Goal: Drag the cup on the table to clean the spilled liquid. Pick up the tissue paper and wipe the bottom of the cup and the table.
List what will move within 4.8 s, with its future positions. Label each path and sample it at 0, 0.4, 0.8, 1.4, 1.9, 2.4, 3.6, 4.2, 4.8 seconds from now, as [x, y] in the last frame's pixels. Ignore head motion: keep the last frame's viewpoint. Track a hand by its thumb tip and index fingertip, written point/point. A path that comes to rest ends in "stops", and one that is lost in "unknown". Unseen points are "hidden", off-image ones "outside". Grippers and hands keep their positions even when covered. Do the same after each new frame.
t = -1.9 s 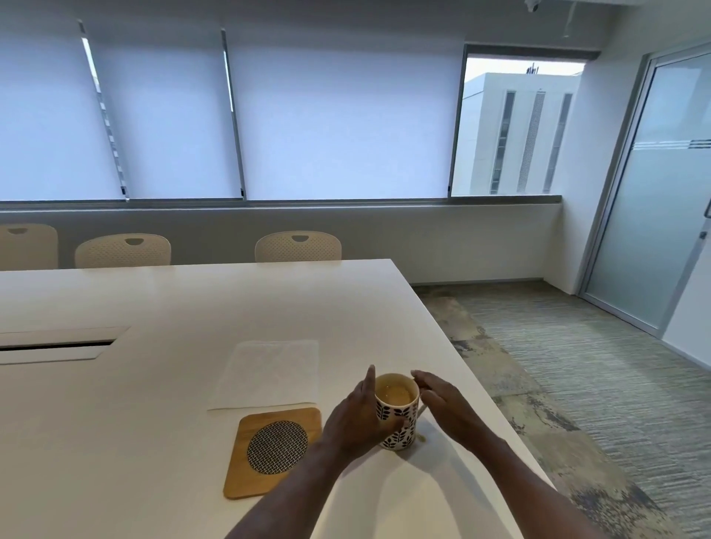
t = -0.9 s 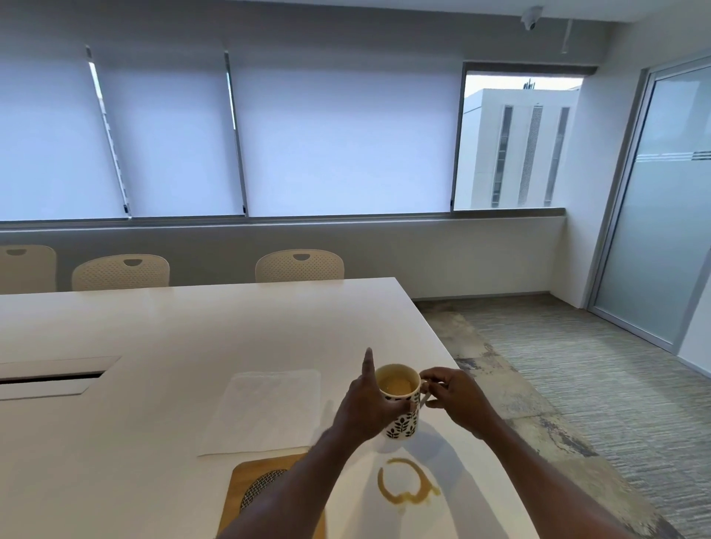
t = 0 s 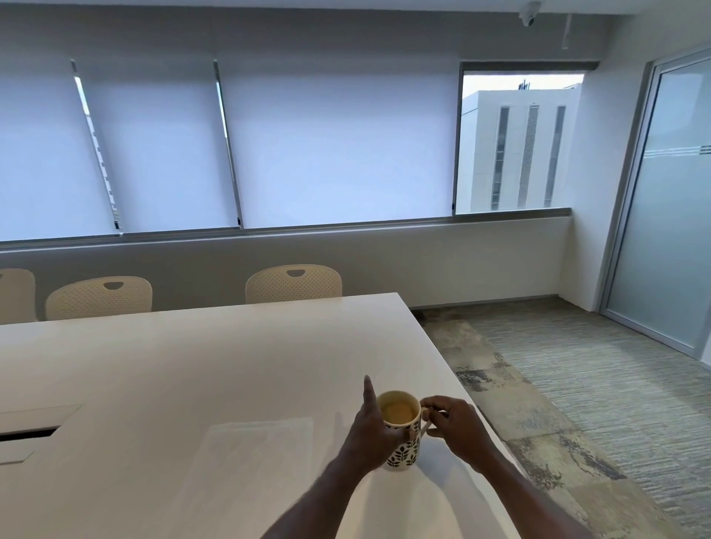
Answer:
white tissue paper: [247, 479] [247, 479] [247, 479] [247, 479] [247, 479] [247, 479] [249, 481] [229, 476] [268, 447]
left hand: [418, 433]/[365, 376] [419, 438]/[365, 380] [419, 441]/[366, 390] [407, 448]/[353, 396] [266, 484]/[251, 442] [223, 505]/[191, 497] [212, 503]/[189, 500] [223, 464]/[226, 468] [249, 466]/[275, 447]
right hand: [428, 414]/[417, 411] [430, 418]/[420, 415] [430, 417]/[419, 412] [432, 422]/[423, 392] [349, 445]/[345, 417] [266, 494]/[277, 462] [270, 507]/[289, 473] [258, 485]/[289, 461] [262, 458]/[267, 444]

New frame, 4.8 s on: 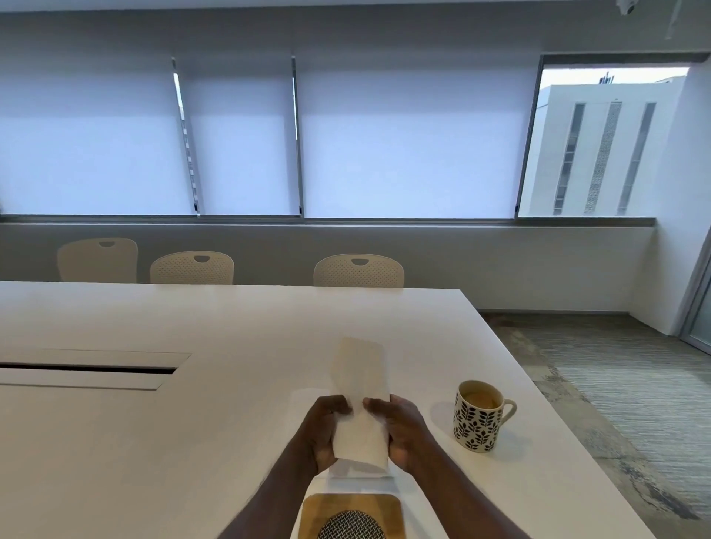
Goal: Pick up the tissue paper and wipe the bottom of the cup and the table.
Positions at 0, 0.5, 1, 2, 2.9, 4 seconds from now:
black and white patterned mug: [478, 417] [478, 417] [473, 424] [476, 417] [478, 419] [492, 397]
white tissue paper: [361, 406] [419, 383] [486, 392] [509, 405] [561, 429] [532, 415]
left hand: [355, 415]/[370, 406] [394, 428]/[382, 415] [448, 412]/[465, 388] [463, 414]/[467, 396] [505, 420]/[465, 366] [523, 388]/[471, 337]
right hand: [364, 411]/[363, 402] [437, 390]/[426, 375] [505, 435]/[507, 404] [491, 438]/[497, 417] [554, 442]/[551, 430] [524, 416]/[508, 400]

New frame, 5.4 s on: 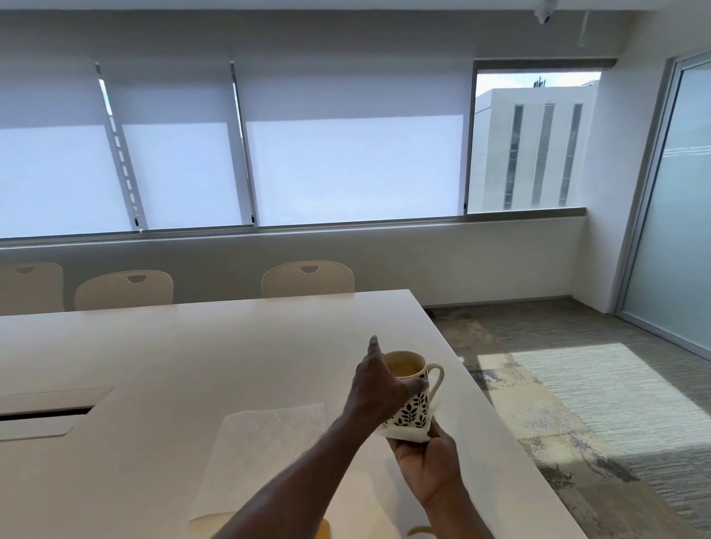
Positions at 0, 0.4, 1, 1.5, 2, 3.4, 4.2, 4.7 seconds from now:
black and white patterned mug: [408, 392] [399, 390] [404, 391] [418, 400] [415, 396] [383, 390] [395, 411] [404, 413]
white tissue paper: [408, 433] [419, 437] [404, 439] [407, 445] [411, 440] [405, 443] [387, 491] [412, 489]
left hand: [426, 380]/[371, 334] [421, 378]/[362, 330] [426, 378]/[366, 329] [439, 386]/[374, 335] [435, 383]/[371, 333] [407, 380]/[345, 332] [419, 405]/[357, 342] [428, 410]/[363, 345]
right hand: [418, 414]/[404, 399] [433, 412]/[412, 401] [422, 414]/[408, 400] [414, 427]/[406, 412] [437, 407]/[413, 396] [402, 458]/[391, 436] [395, 497]/[400, 467] [440, 384]/[437, 384]

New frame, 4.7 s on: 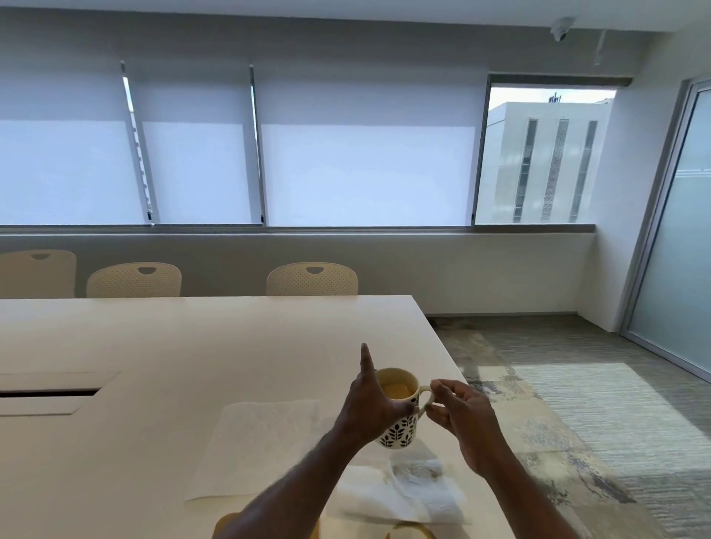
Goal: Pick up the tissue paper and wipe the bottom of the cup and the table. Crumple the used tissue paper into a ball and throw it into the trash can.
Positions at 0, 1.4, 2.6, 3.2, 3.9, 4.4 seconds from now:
white tissue paper: [398, 492] [398, 492] [405, 524] outside outside [404, 538]
left hand: [420, 408]/[362, 343] [416, 416]/[383, 376] outside outside outside [391, 537]/outside
right hand: [434, 384]/[431, 384] [424, 403]/[423, 402] outside/[402, 533] outside outside outside/[401, 532]

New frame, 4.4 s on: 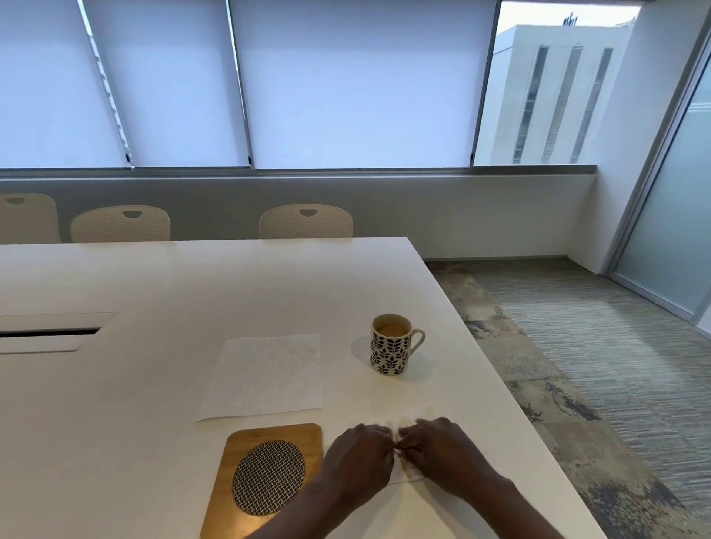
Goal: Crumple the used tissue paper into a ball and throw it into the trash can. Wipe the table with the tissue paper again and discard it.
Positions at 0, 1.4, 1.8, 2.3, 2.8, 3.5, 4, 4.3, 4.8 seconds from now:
white tissue paper: [398, 447] [521, 418] [483, 398] [478, 384] [482, 383] [533, 430] [635, 490] outside hidden
left hand: [387, 445]/[388, 456] [522, 407]/[543, 402] [488, 385]/[481, 379] [482, 389]/[491, 385] [484, 392]/[485, 373] [521, 443]/[534, 405] [607, 479]/[613, 438] [637, 485]/[637, 442] [579, 435]/[583, 402]
right hand: [404, 447]/[396, 442] [534, 402]/[529, 392] [496, 391]/[483, 370] [491, 394]/[483, 375] [492, 387]/[489, 373] [538, 428]/[528, 418] [640, 493]/[636, 477] outside/[685, 518] [599, 434]/[594, 423]

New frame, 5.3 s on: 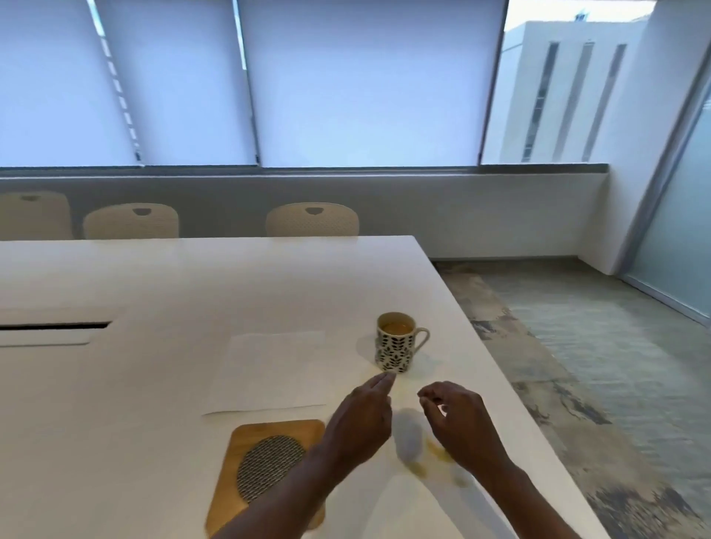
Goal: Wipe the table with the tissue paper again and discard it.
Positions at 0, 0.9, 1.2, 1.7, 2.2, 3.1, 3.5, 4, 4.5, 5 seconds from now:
white tissue paper: [272, 372] [303, 378] [327, 381] [360, 378] [385, 389] [400, 411] [402, 407] [412, 431] [429, 425] [392, 414]
left hand: [379, 393]/[387, 364] [277, 382]/[276, 387] [313, 393]/[312, 380] [341, 390]/[345, 396] [373, 417]/[390, 411] [443, 488]/[409, 404] [437, 470]/[408, 399] [428, 482]/[418, 420] [441, 466]/[430, 414] [409, 452]/[403, 402]
right hand: [419, 400]/[413, 399] [279, 402]/[297, 353] [317, 374]/[309, 368] [341, 409]/[357, 344] [418, 414]/[397, 398] [411, 448]/[400, 406] [410, 439]/[408, 397] [418, 470]/[415, 418] [433, 458]/[430, 410] [400, 442]/[399, 396]

